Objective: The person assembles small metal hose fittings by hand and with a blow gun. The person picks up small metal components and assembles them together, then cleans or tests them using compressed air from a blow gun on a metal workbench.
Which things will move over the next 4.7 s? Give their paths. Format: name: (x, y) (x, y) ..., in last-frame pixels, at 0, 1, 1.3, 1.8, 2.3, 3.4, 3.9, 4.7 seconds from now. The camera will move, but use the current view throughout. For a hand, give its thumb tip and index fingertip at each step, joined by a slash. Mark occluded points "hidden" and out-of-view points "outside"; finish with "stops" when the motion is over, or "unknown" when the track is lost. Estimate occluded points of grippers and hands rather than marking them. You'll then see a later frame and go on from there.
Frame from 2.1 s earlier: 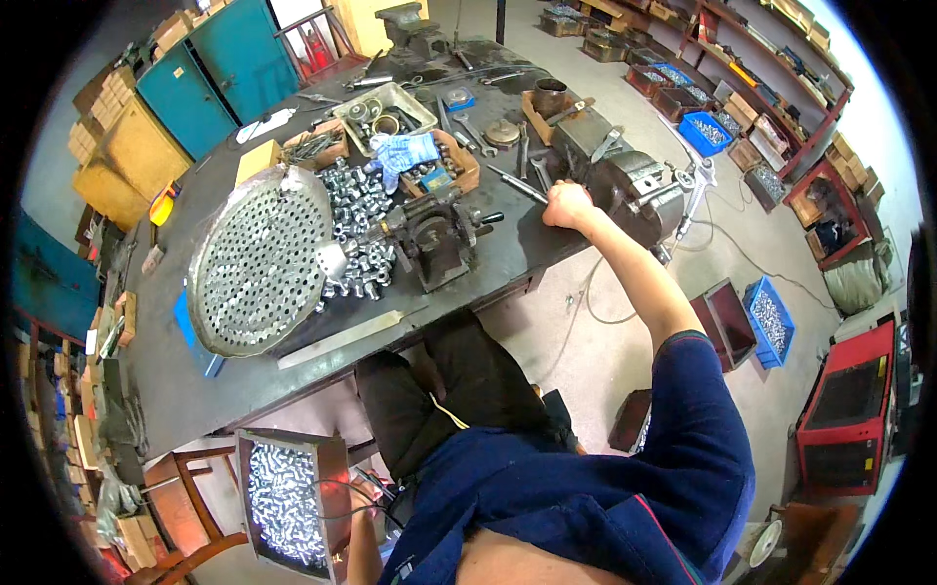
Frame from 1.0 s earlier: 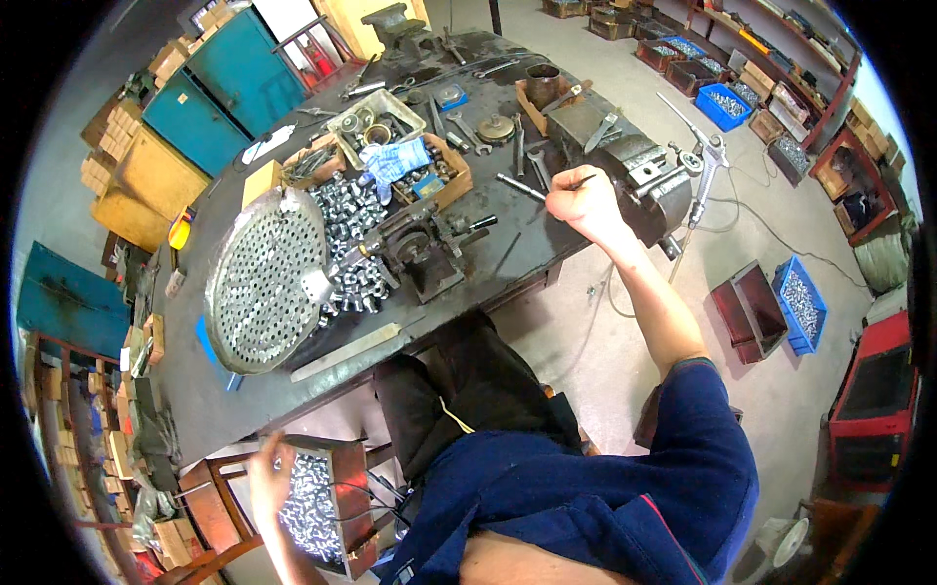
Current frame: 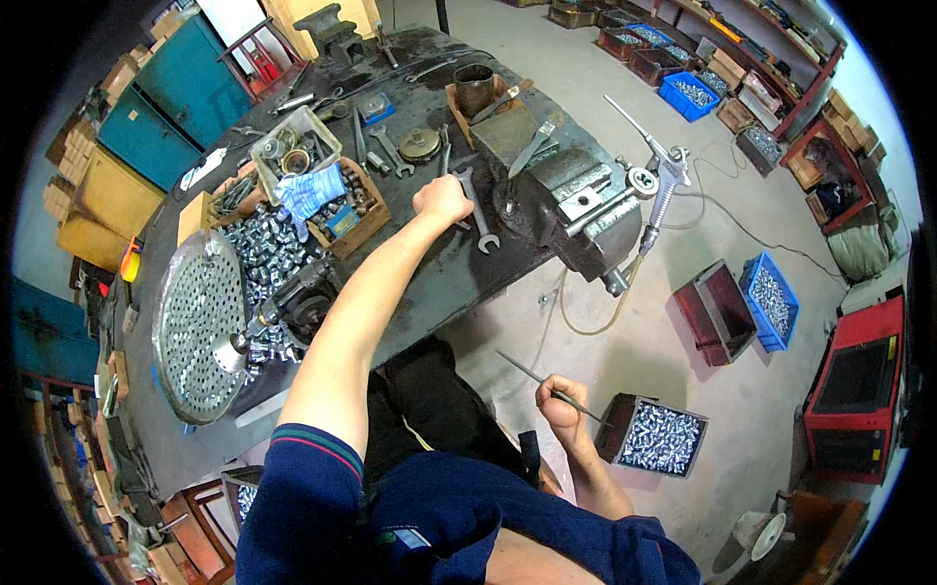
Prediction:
thin round metal file: (556, 390) (460, 419) (412, 429) (394, 441) (391, 440) (364, 436) (351, 438) (347, 438)
short metal plug gauge: hidden (399, 385) (384, 426) (378, 440) hidden (357, 441) (344, 444) (338, 444)
small metal elbow fitting: hidden hidden hidden hidden hidden hidden (270, 505) (230, 501)
left hand: (461, 205)/(451, 199) (411, 401)/(413, 407) (400, 439)/(405, 441) (354, 448)/(364, 442) (362, 438)/(370, 438) (268, 505)/(261, 499) (273, 506)/(268, 504) (235, 507)/(233, 497)
right hand: (540, 400)/(543, 403) (444, 428)/(438, 424) (408, 444)/(413, 447) (399, 449)/(417, 452) (378, 449)/(392, 455) (368, 442)/(381, 441) (358, 449)/(366, 448) (351, 451)/(361, 446)

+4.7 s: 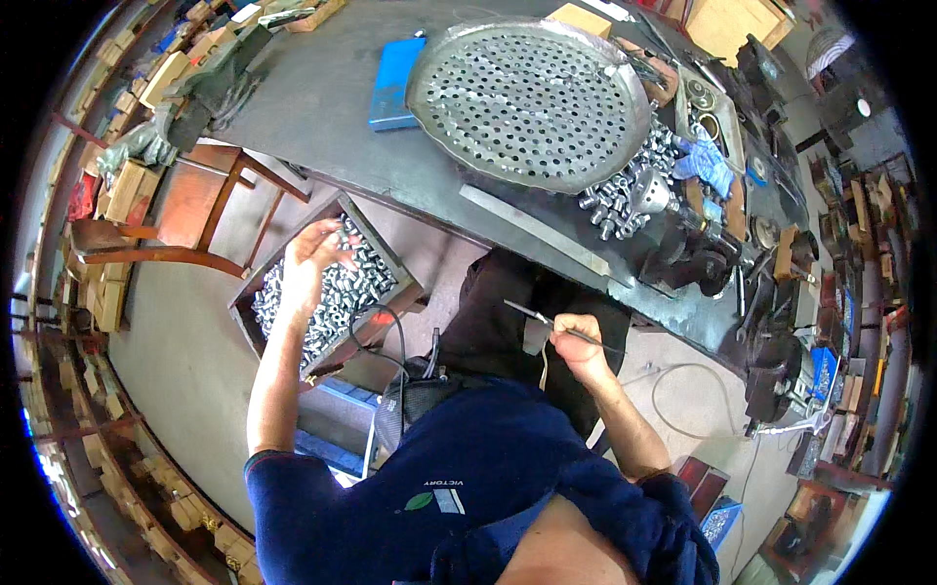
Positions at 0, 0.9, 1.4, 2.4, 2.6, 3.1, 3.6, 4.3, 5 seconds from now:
thin round metal file: (564, 328) (568, 318) (555, 329) (573, 342) (560, 347) (566, 347) (546, 331) (605, 335) (579, 332)
short metal plug gauge: (546, 320) (535, 301) (526, 308) (544, 342) (529, 346) (532, 343) (508, 317) (587, 330) (563, 329)
small metal elbow fitting: (340, 228) (507, 292) (507, 300) (466, 267) (464, 268) (466, 270) (501, 287) (519, 100) (530, 107)
left hand: (340, 239)/(346, 227) (491, 282)/(513, 286) (506, 289)/(515, 296) (468, 276)/(469, 260) (470, 276)/(472, 262) (469, 279)/(474, 265) (498, 294)/(506, 278) (518, 113)/(511, 99) (363, 268)/(344, 264)
right hand: (553, 339)/(566, 345) (539, 339)/(566, 326) (533, 349)/(554, 333) (564, 380)/(581, 364) (554, 393)/(568, 368) (558, 384)/(574, 366) (523, 349)/(546, 337) (592, 350)/(613, 359) (571, 345)/(591, 353)

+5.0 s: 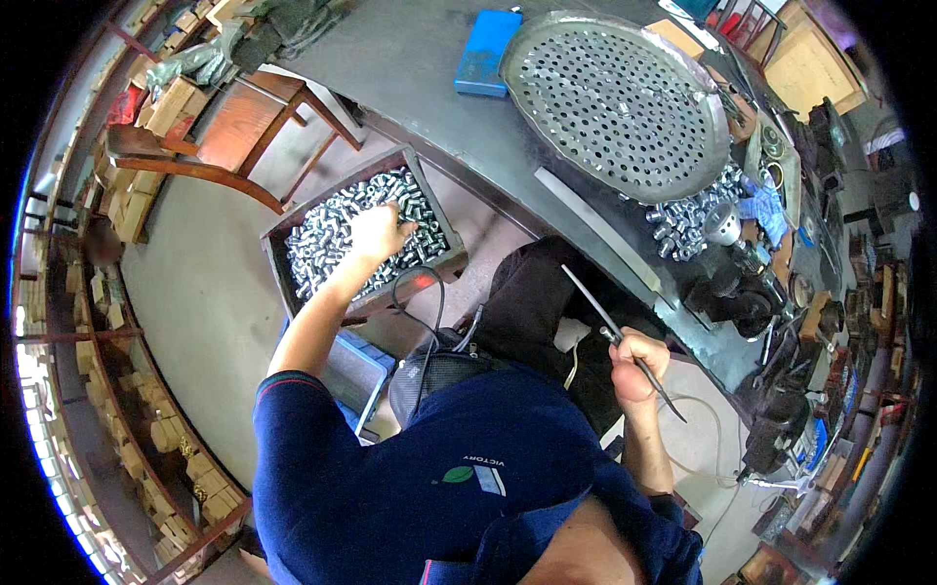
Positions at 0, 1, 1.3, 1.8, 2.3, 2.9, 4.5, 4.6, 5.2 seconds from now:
thin round metal file: (625, 341) (612, 346) (626, 346) (598, 332) (609, 323) (636, 356) (631, 349) (630, 350) (621, 350)
short metal plug gauge: (611, 335) (589, 336) (596, 327) (580, 314) (586, 304) (607, 347) (614, 344) (614, 343) (596, 340)
small metal elbow fitting: hidden (467, 228) (554, 286) (563, 304) (572, 293) (547, 255) hidden hidden hidden
small metal elbow fitting: hidden hidden hidden hidden hidden hidden (394, 227) (398, 225) (474, 231)
left hand: (414, 227)/(394, 218) (451, 219)/(464, 219) (546, 269)/(561, 286) (559, 300)/(564, 292) (569, 303)/(576, 287) (546, 266)/(556, 251) (400, 231)/(391, 223) (405, 231)/(394, 225) (459, 220)/(473, 222)
right hand: (615, 353)/(632, 365) (593, 369)/(616, 364) (601, 367)/(622, 359) (575, 347)/(590, 337) (576, 331)/(601, 333) (625, 390)/(634, 376) (621, 364)/(639, 371) (621, 364)/(638, 372) (610, 387)/(621, 370)

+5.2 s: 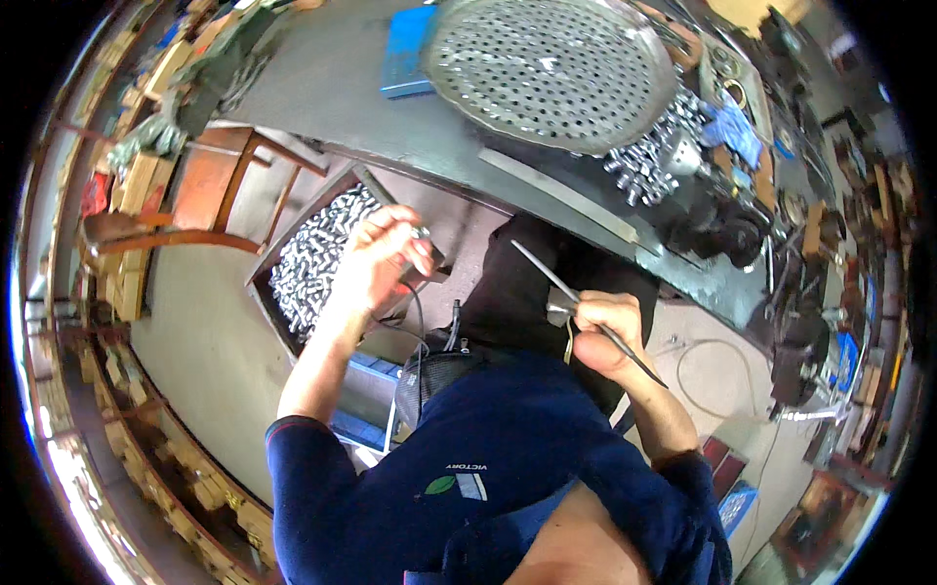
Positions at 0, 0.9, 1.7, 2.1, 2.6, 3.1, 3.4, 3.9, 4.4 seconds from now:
thin round metal file: (591, 313) (579, 312) (607, 330) (615, 305) (627, 315) (606, 310) (607, 317) (597, 311) (582, 306)
short metal plug gauge: (562, 309) (553, 291) (573, 325) (579, 291) (602, 309) (587, 308) (585, 313) (563, 299) (556, 289)
small metal elbow fitting: (420, 231) (537, 284) (507, 245) (538, 227) (520, 57) hidden hidden hidden hidden
small metal elbow fitting: hidden hidden hidden hidden hidden hidden (380, 232) (484, 238) (539, 283)
left hand: (402, 225)/(418, 223) (538, 294)/(544, 278) (507, 253)/(517, 239) (532, 239)/(543, 223) (523, 72)/(526, 53) (379, 237)/(368, 227) (387, 239)/(375, 232) (470, 224)/(489, 230) (538, 276)/(544, 275)
right hand: (582, 354)/(601, 333) (557, 328)/(576, 318) (603, 371)/(610, 351) (590, 327)/(614, 322) (608, 339)/(632, 340) (597, 330)/(625, 334) (594, 346)/(617, 339) (577, 346)/(604, 324) (557, 327)/(579, 316)

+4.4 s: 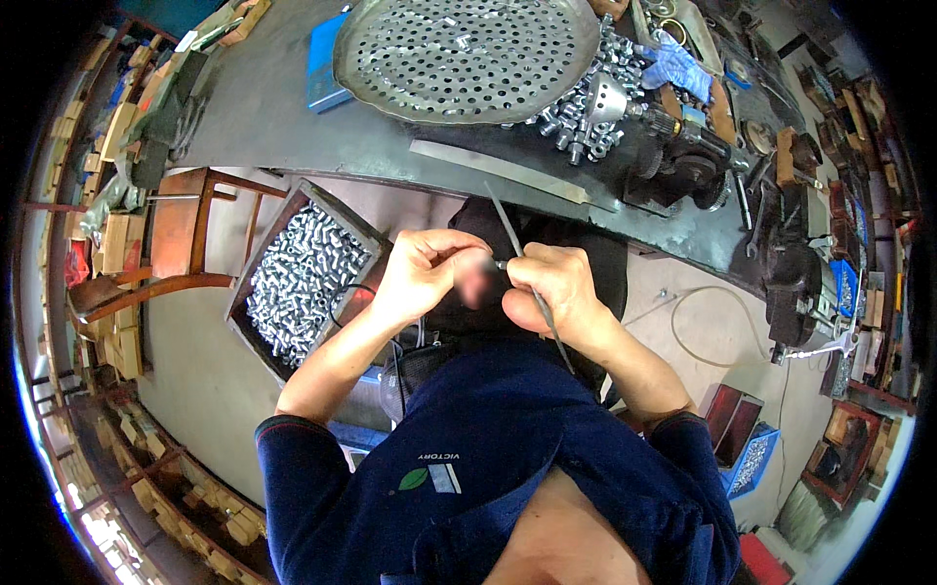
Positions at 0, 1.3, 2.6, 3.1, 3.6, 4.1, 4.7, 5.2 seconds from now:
thin round metal file: (530, 276) (587, 263) (554, 280) (547, 285) (536, 284) (531, 283) (561, 277) (552, 298)
short metal plug gauge: (499, 265) (555, 256) (531, 280) (520, 284) (502, 285) (496, 272) (527, 270) (513, 302)
small metal elbow fitting: (482, 262) (457, 164) hidden hidden hidden hidden hidden hidden
small metal elbow fitting: hidden hidden hidden (319, 232) (350, 241) (479, 270) (442, 225) (443, 233)
left hand: (479, 255)/(486, 253) (462, 176)/(459, 159) (342, 236)/(330, 238) (337, 243)/(332, 235) (347, 242)/(356, 227) (478, 261)/(491, 267) (447, 235)/(452, 221) (448, 243)/(452, 226)
right hand: (508, 303)/(529, 288) (569, 289)/(599, 283) (546, 306)/(572, 301) (534, 321)/(564, 302) (514, 318)/(550, 299) (508, 306)/(531, 293) (539, 300)/(569, 296) (534, 337)/(565, 317)

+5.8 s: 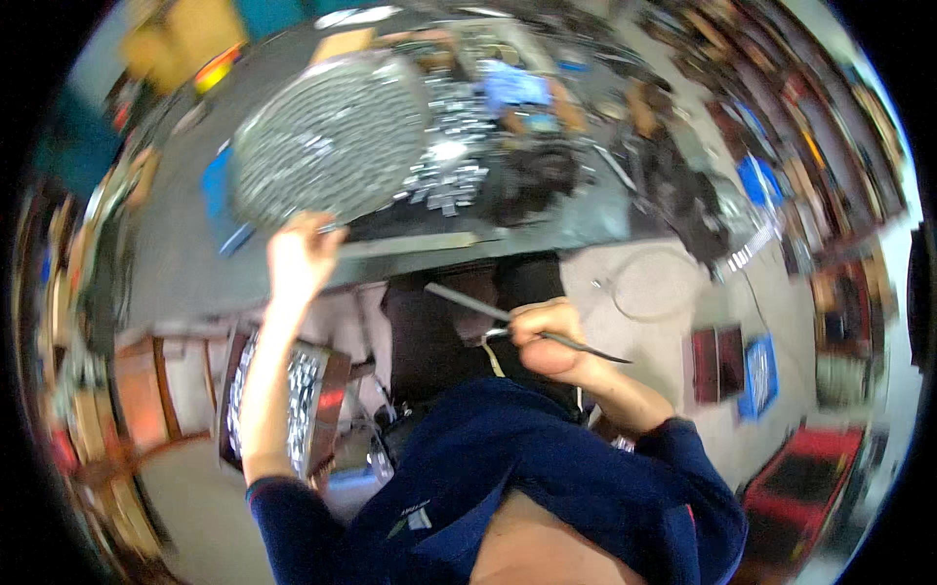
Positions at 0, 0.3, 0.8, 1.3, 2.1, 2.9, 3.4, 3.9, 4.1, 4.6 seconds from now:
thin round metal file: (529, 326) (549, 348) (586, 296) (790, 254) (859, 215) (856, 235) (848, 216) (832, 170) (833, 154) (800, 105)
short metal plug gauge: (498, 333) (516, 344) (565, 292) (785, 239) (853, 204) (854, 235) (844, 216) (831, 172) (831, 154) (796, 104)
small metal elbow fitting: (328, 228) (281, 198) hidden hidden hidden hidden hidden hidden hidden hidden
left hand: (340, 233)/(330, 219) (289, 200)/(283, 189) (251, 219)/(243, 205) (554, 307)/(555, 285) (665, 267)/(654, 265) (781, 320)/(772, 315) (767, 315)/(759, 315) (801, 252)/(794, 252) (800, 200)/(793, 198) (756, 117)/(750, 115)
right hand: (522, 359)/(545, 342) (533, 368)/(553, 358) (582, 311)/(590, 312) (801, 271)/(795, 277) (869, 219)/(860, 234) (860, 244)/(861, 246) (852, 224)/(852, 227) (836, 177)/(836, 177) (837, 160)/(837, 162) (802, 109)/(805, 111)

